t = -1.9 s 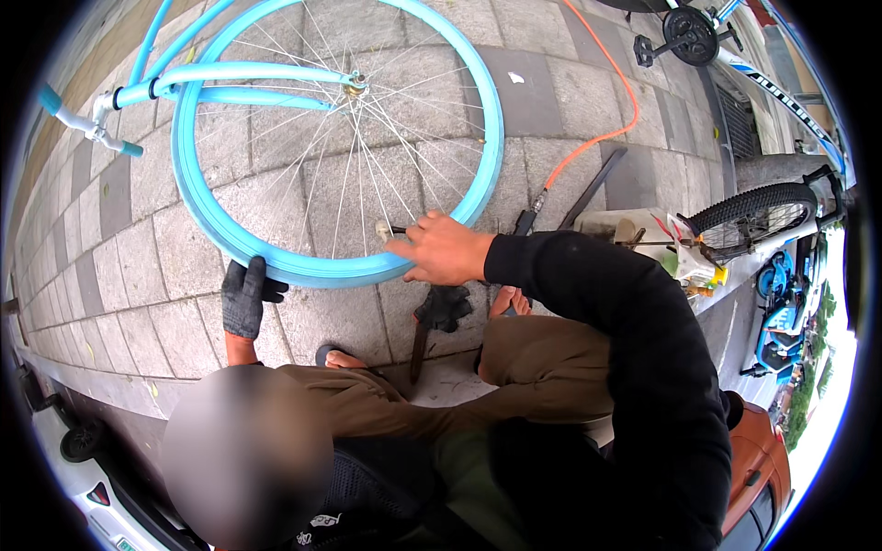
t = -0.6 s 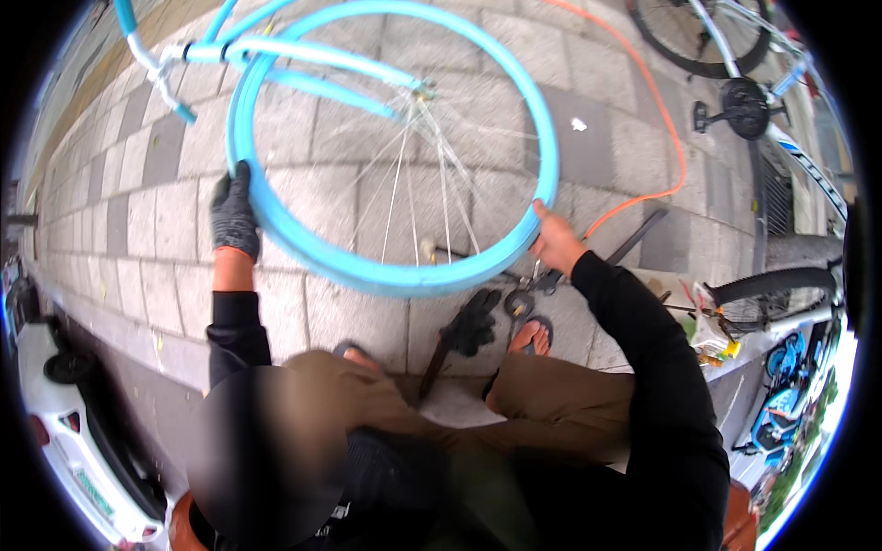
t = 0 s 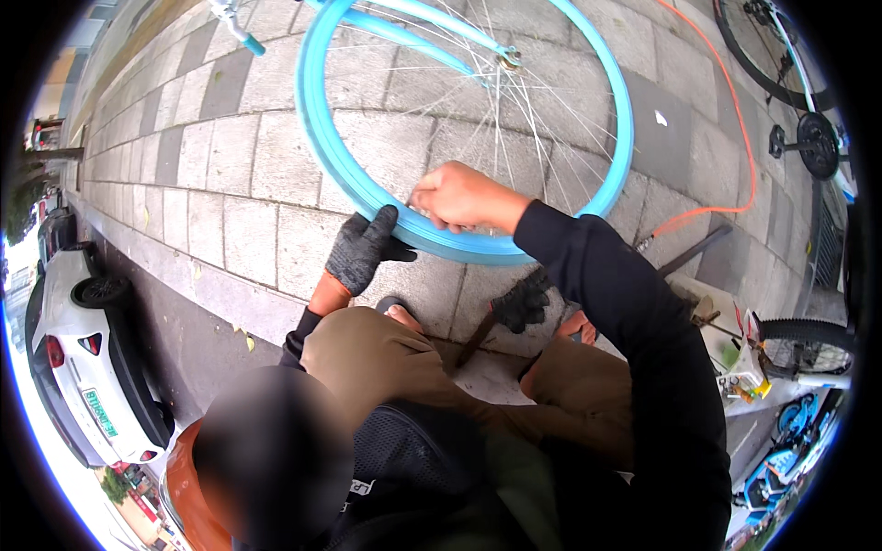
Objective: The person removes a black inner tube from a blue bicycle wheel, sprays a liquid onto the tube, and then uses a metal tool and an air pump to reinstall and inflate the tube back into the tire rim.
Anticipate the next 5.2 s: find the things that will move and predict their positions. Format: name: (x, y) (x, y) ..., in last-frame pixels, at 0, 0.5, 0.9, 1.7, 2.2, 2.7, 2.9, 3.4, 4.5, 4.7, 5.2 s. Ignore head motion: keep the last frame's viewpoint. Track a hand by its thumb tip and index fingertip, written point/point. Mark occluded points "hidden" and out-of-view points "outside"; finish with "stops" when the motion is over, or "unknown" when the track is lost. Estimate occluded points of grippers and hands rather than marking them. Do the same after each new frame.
air inflator with gauge and orange hose: (642, 245) (642, 245) (617, 260) (508, 252) (495, 282) (488, 286) (500, 277) (505, 273) (513, 273) (515, 274) (532, 279)
left hand: (386, 207)/(398, 217) (376, 189)/(383, 197) (370, 169)/(376, 177) (395, 204)/(400, 212) (397, 210)/(400, 215) (398, 208)/(401, 216) (398, 212)/(401, 220) (398, 212)/(400, 220) (398, 204)/(401, 203) (394, 200)/(398, 201) (375, 179)/(387, 197)
right hand: (413, 197)/(419, 211) (470, 182)/(484, 196) (532, 255)/(532, 242) (473, 142)/(487, 160) (446, 173)/(458, 208) (446, 174)/(460, 206) (438, 182)/(461, 207) (437, 188)/(463, 149) (443, 195)/(461, 182) (529, 239)/(519, 224) (561, 269)/(544, 249)

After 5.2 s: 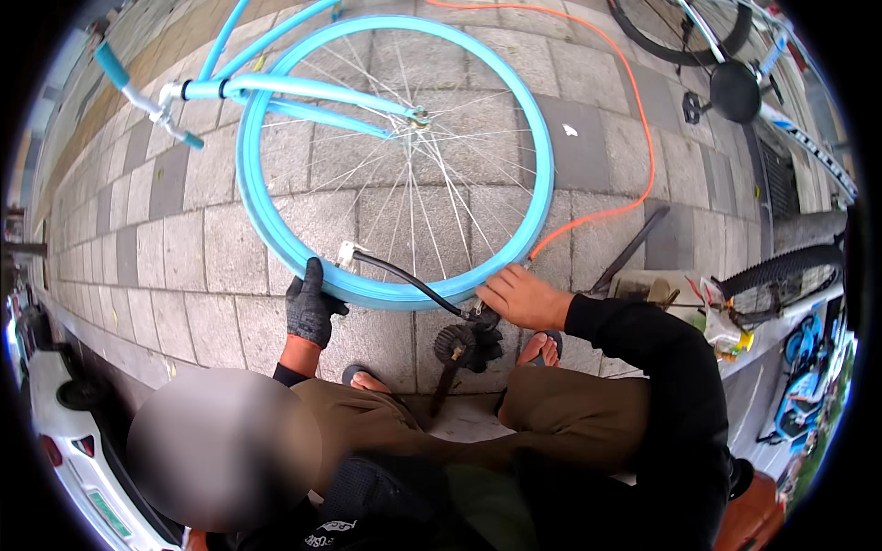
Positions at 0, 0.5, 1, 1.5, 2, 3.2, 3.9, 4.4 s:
air inflator with gauge and orange hose: (475, 320) (486, 309) (500, 271) (507, 253) stops
left hand: (311, 260)/(326, 273) (294, 247)/(310, 263) (296, 248)/(312, 264) (299, 264)/(313, 272) (299, 265)/(317, 272) (279, 244)/(313, 249) (270, 265)/(313, 241) (282, 252)/(299, 246)
right hand: (503, 303)/(480, 289) (511, 303)/(507, 288) (486, 299)/(494, 309) (497, 280)/(511, 292) (499, 272)/(513, 290) (498, 279)/(483, 280) (497, 274)/(504, 292) (501, 271)/(495, 278)

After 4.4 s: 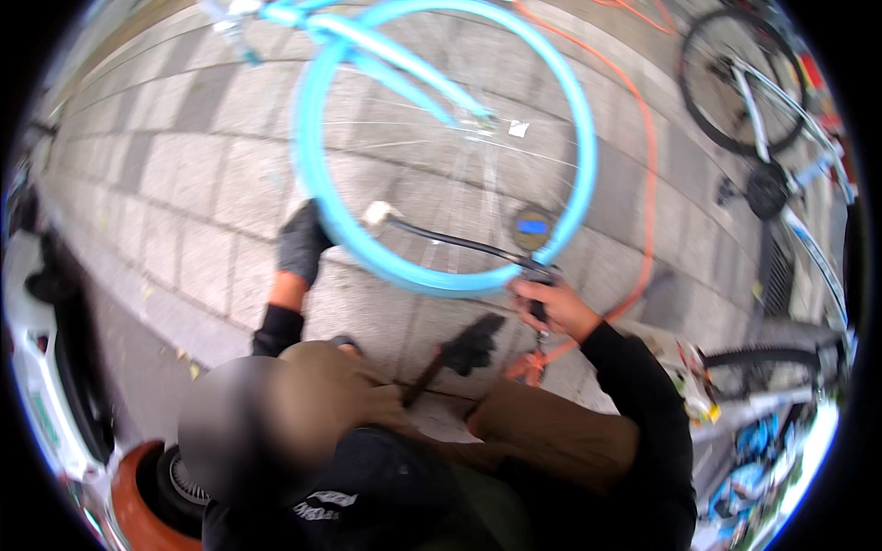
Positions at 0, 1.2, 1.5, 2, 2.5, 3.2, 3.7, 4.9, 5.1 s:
air inflator with gauge and orange hose: (537, 269) (502, 241) (503, 240) (501, 236) (609, 324) (603, 329) (534, 245) stops
left hand: (313, 202)/(330, 201) (334, 195)/(349, 200) (340, 196)/(348, 203) (326, 196)/(342, 202) (340, 210)/(352, 209) (358, 233)/(359, 222) (366, 245)/(373, 228) (369, 251)/(375, 233) (370, 249)/(376, 235)
right hand: (522, 285)/(513, 290) (417, 210)/(425, 229) (412, 212)/(429, 231) (406, 214)/(430, 219) (586, 224)/(602, 231) (571, 261)/(574, 261) (478, 427)/(409, 425) (407, 239)/(380, 229) (406, 236)/(385, 226)

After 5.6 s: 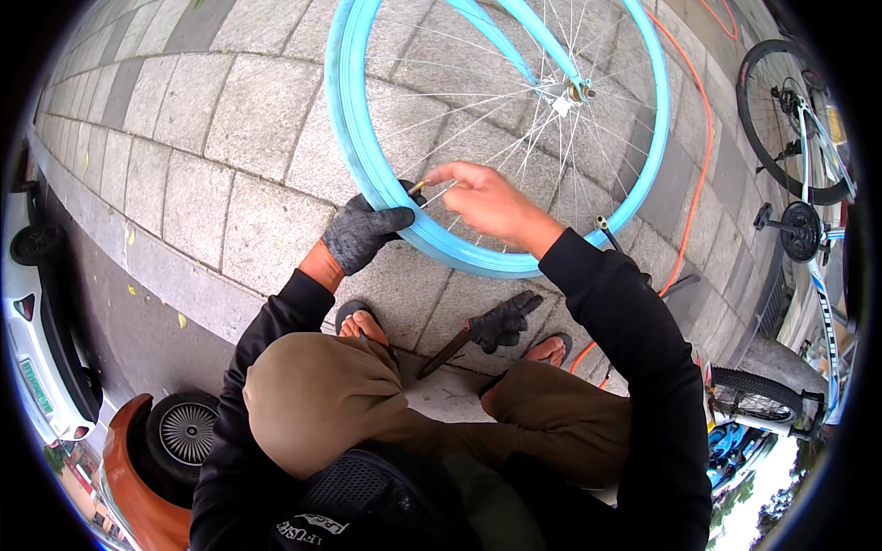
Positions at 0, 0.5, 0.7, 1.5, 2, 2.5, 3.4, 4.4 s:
light blue bicycle: (579, 91) (578, 91) (574, 87) (552, 78) (581, 83) (606, 85) outside hidden
air inflator with gauge and orange hose: (616, 244) (616, 244) (624, 264) (641, 321) (618, 363) stops
left hand: (408, 213)/(413, 190) (404, 212)/(411, 192) (402, 212)/(408, 192) (325, 128)/(366, 128) (352, 99)/(368, 124) (376, 99)/(377, 116) (94, 323)/(79, 290) (95, 403)/(50, 335)
right hand: (454, 201)/(428, 181) (447, 205)/(425, 187) (490, 169)/(456, 142) (606, 249)/(616, 248) (524, 307)/(538, 266) (522, 307)/(542, 290) (342, 281)/(339, 256) unknown

